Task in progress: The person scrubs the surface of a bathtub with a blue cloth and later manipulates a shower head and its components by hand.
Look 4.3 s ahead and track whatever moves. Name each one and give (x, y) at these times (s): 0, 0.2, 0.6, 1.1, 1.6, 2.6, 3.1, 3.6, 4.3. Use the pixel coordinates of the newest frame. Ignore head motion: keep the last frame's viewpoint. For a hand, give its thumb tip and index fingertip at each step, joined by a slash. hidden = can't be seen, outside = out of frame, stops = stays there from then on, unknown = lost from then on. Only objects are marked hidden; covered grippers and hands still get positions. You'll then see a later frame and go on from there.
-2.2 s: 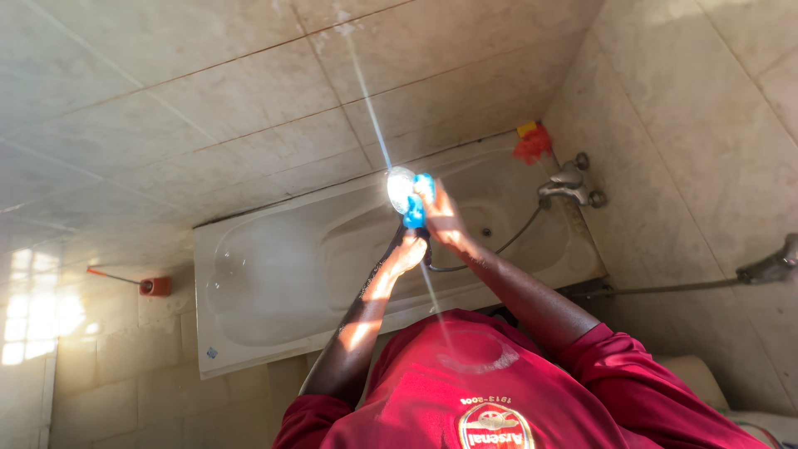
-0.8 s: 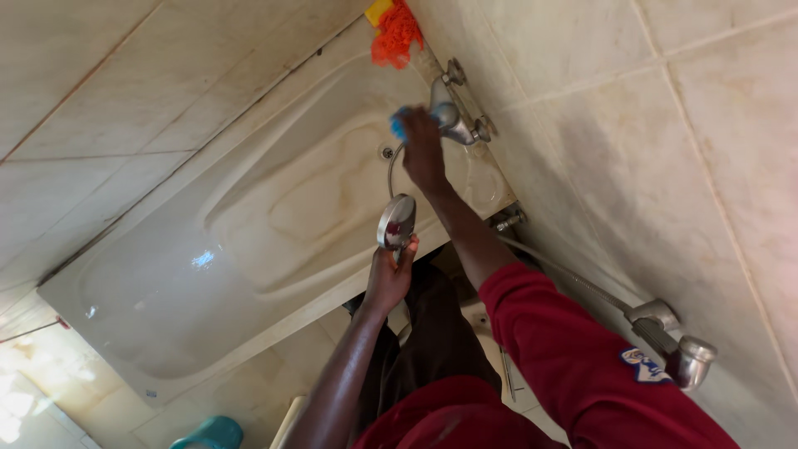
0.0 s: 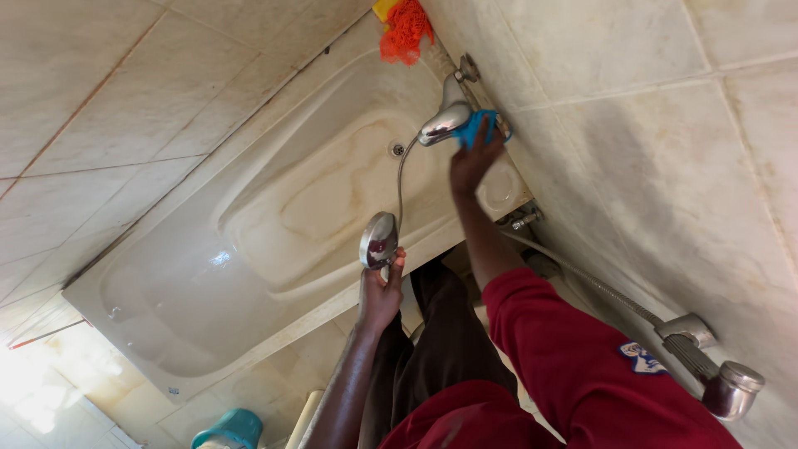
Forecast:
blue cloth: (476, 127) (435, 146) (414, 140) (461, 140) (465, 177) (501, 176) (440, 197) (262, 349) outside
chrome shower head: (379, 242) (377, 243) (368, 247) (353, 253) (365, 155) (438, 60) stops
left hand: (401, 258)/(402, 253) (399, 258)/(399, 253) (391, 262)/(393, 257) (379, 263)/(380, 255) (394, 177)/(396, 166) (480, 104)/(479, 88) (409, 201)/(422, 188) (270, 367)/(273, 341) outside
right hand: (467, 143)/(487, 117) (424, 155)/(444, 131) (413, 155)/(416, 126) (455, 154)/(469, 142) (460, 184)/(474, 169) (495, 185)/(513, 166) (439, 208)/(449, 183) (266, 357)/(252, 336) outside

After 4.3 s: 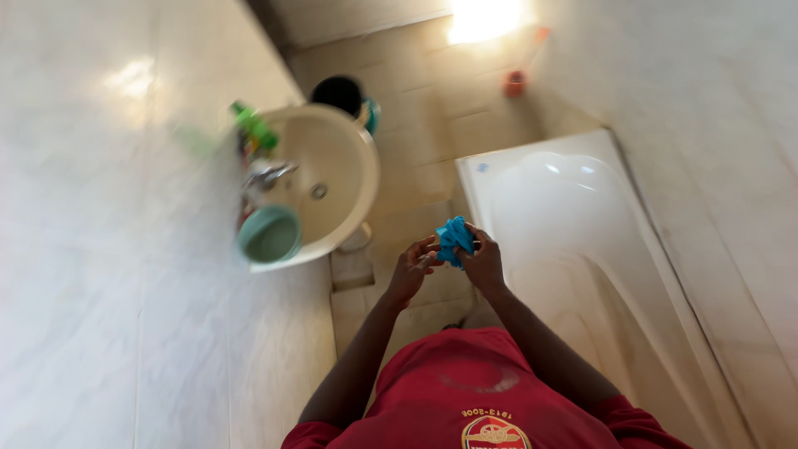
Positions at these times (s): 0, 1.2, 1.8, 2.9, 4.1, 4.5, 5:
blue cloth: (454, 239) (280, 212) (277, 228) (277, 228) hidden hidden hidden
left hand: (432, 253)/(433, 238) (288, 241)/(274, 241) (282, 231)/(277, 225) (480, 247)/(485, 242) (620, 379)/(624, 384) outside outside
right hand: (455, 248)/(465, 222) (286, 211)/(273, 199) (284, 209)/(283, 207) (482, 247)/(480, 239) (617, 405)/(619, 404) outside outside

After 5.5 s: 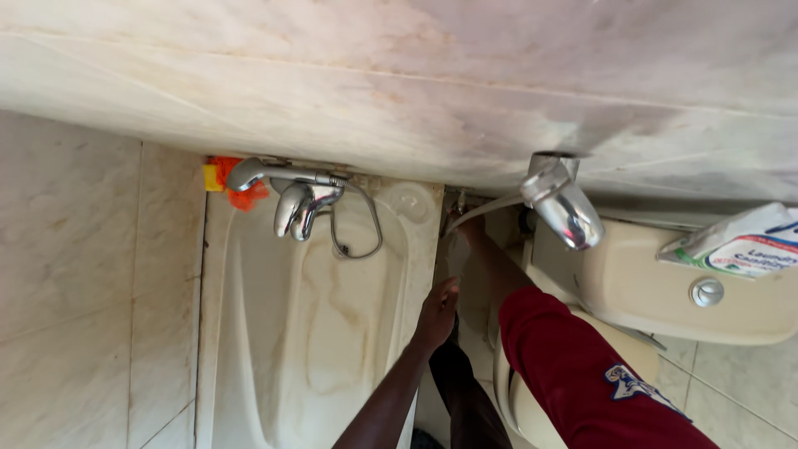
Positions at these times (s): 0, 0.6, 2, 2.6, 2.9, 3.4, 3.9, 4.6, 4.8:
chrome shower head: (247, 173) (247, 173) (247, 173) (247, 173) (247, 173) (247, 173) (254, 176) (258, 385) (250, 402)
chrome bidet sprayer: (565, 210) (565, 210) (565, 210) (507, 220) (384, 247) (347, 255) (332, 252) outside outside
left hand: (455, 292)/(455, 278) (446, 292)/(446, 280) (468, 297)/(462, 264) (474, 283)/(469, 209) (380, 252)/(393, 231) (338, 190)/(346, 194) (315, 177)/(327, 173) (247, 406)/(269, 396) outside
right hand: (444, 206)/(453, 210) (447, 205)/(448, 204) (505, 261)/(508, 239) (518, 247)/(499, 207) (388, 269)/(385, 241) (354, 268)/(359, 258) (345, 265)/(341, 257) outside outside

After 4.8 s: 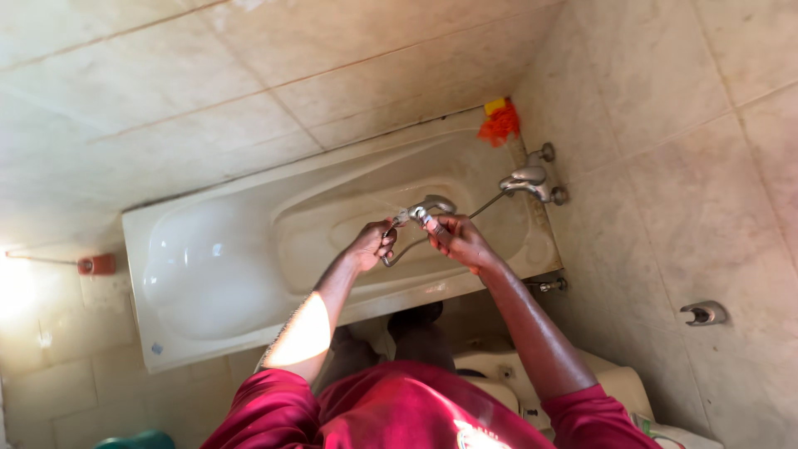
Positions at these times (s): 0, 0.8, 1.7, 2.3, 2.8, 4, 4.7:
chrome shower head: (435, 206) (336, 246) (355, 220) (319, 221) (294, 239) (316, 253) (311, 263)
chrome bidet sprayer: (425, 220) (347, 258) (387, 204) (364, 216) (331, 242) (343, 236) (331, 274)
left hand: (391, 219)/(397, 228) (307, 288)/(319, 287) (345, 275)/(349, 265) (338, 268)/(337, 252) (325, 247)/(328, 239) (327, 227)/(326, 228) (311, 227)/(317, 229)
right hand: (426, 224)/(428, 238) (334, 270)/(339, 273) (382, 208)/(378, 218) (360, 230)/(355, 233) (324, 257)/(320, 261) (339, 255)/(333, 256) (329, 283)/(336, 297)

